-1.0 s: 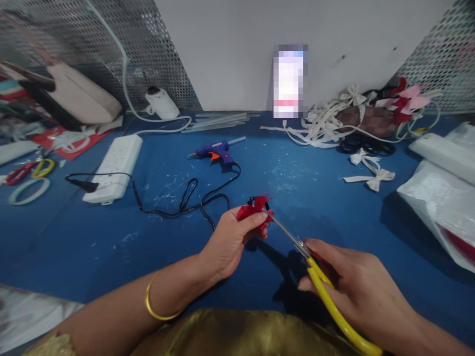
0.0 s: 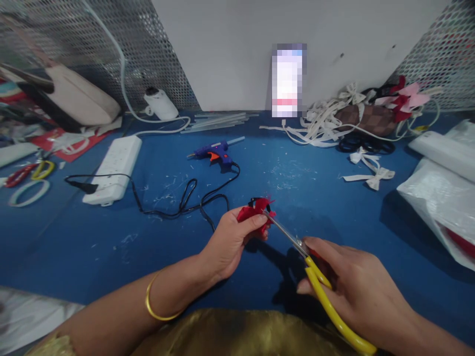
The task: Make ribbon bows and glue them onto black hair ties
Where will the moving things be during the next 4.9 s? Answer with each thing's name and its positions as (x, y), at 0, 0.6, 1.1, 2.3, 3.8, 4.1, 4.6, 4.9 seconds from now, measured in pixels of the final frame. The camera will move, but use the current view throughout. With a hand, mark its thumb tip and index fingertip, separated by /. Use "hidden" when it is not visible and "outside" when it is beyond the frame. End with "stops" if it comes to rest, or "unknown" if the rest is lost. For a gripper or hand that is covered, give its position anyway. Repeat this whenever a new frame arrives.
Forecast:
left hand: (271, 216)/(270, 220) (264, 208)/(266, 214) (267, 211)/(269, 213) (267, 215)/(265, 216) (272, 220)/(267, 224) (272, 220)/(267, 223) (275, 223)/(270, 227) (269, 216)/(269, 218)
right hand: (298, 282)/(302, 254) (303, 271)/(304, 247) (302, 275)/(303, 242) (298, 281)/(299, 246) (296, 292)/(307, 275) (297, 290)/(303, 270) (297, 299)/(307, 275) (299, 286)/(304, 267)

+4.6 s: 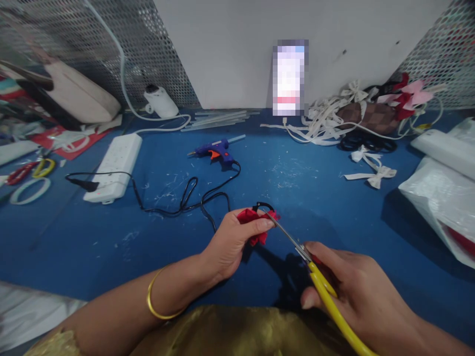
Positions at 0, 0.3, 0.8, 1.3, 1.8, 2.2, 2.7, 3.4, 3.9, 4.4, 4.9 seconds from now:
red ribbon bow on a hair tie: (258, 222) (258, 219) (255, 215) (257, 216) (257, 216) (259, 218) (258, 216) (257, 216) (257, 217) (258, 218) (254, 209)
scissors with yellow and red handles: (316, 272) (317, 268) (315, 266) (314, 267) (317, 270) (316, 270) (317, 271) (317, 269) (317, 270) (317, 270) (322, 246)
left hand: (276, 221)/(271, 225) (270, 214)/(270, 216) (269, 212)/(266, 212) (270, 215)/(270, 216) (271, 215)/(268, 215) (274, 220)/(271, 221) (273, 218)/(270, 216) (273, 219)/(268, 216) (274, 220)/(270, 219) (274, 221)/(271, 222) (264, 207)/(266, 208)
right hand: (297, 297)/(307, 272) (300, 284)/(304, 265) (297, 284)/(303, 258) (298, 284)/(302, 255) (299, 293)/(310, 274) (301, 290)/(307, 267) (299, 291)/(309, 270) (299, 287)/(305, 264) (299, 286)/(308, 271) (300, 284)/(307, 270) (311, 253)/(315, 232)

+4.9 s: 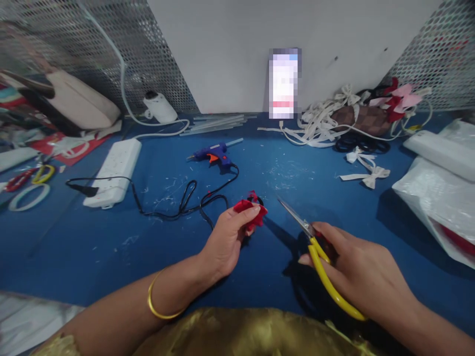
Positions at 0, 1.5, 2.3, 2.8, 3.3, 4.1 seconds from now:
red ribbon bow on a hair tie: (252, 211) (268, 208) (155, 157) (153, 157) (156, 158) (168, 166)
scissors with yellow and red handles: (318, 245) (329, 248) stops
left hand: (261, 208)/(263, 209) (264, 218)/(268, 217) (153, 159)/(159, 155) (149, 161)/(156, 152) (152, 161)/(157, 154) (165, 169)/(172, 161)
right hand: (308, 253)/(312, 232) (287, 202)/(283, 201) (214, 188)/(216, 186) (208, 183)/(215, 185) (208, 181)/(210, 180) (217, 198)/(215, 197)

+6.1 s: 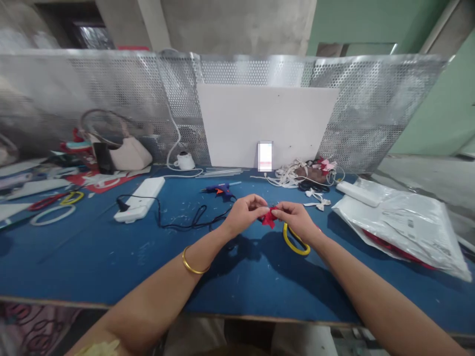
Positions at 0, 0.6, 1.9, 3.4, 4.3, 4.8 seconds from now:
left hand: (269, 208)/(267, 207) (272, 210)/(271, 211) (270, 210)/(273, 206) (272, 217)/(273, 208) stops

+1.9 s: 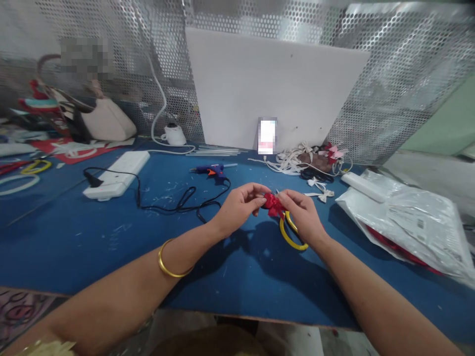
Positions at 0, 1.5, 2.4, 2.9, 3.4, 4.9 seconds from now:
left hand: (269, 199)/(271, 194) (270, 207)/(272, 197) (269, 209)/(272, 199) (267, 207)/(270, 197) (268, 204)/(269, 194) (267, 200)/(267, 202)
right hand: (279, 195)/(276, 206) (273, 201)/(273, 209) (271, 201)/(273, 208) (271, 203)/(272, 207) (283, 190)/(277, 201) (276, 202)/(271, 193)

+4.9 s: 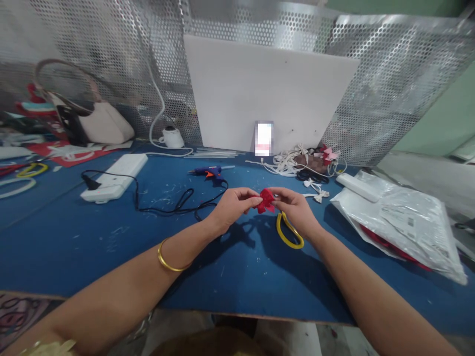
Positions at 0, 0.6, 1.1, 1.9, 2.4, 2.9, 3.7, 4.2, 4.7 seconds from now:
red ribbon bow on a hair tie: (266, 200) (274, 197) (293, 178) (321, 144) (320, 149) stops
left hand: (263, 200)/(263, 202) (264, 204)/(264, 200) (258, 205)/(259, 208) (258, 208)/(258, 214) (227, 167)/(253, 177) (241, 178)/(252, 184) (260, 190)/(264, 189) (257, 187)/(259, 194) (258, 187)/(257, 194)
right hand: (272, 202)/(267, 193) (272, 201)/(271, 200) (293, 185)/(292, 191) (307, 145)/(304, 149) (244, 219)/(241, 187) (299, 175)/(303, 170) (266, 194)/(261, 198) (266, 196)/(266, 196) (265, 197)/(264, 200)

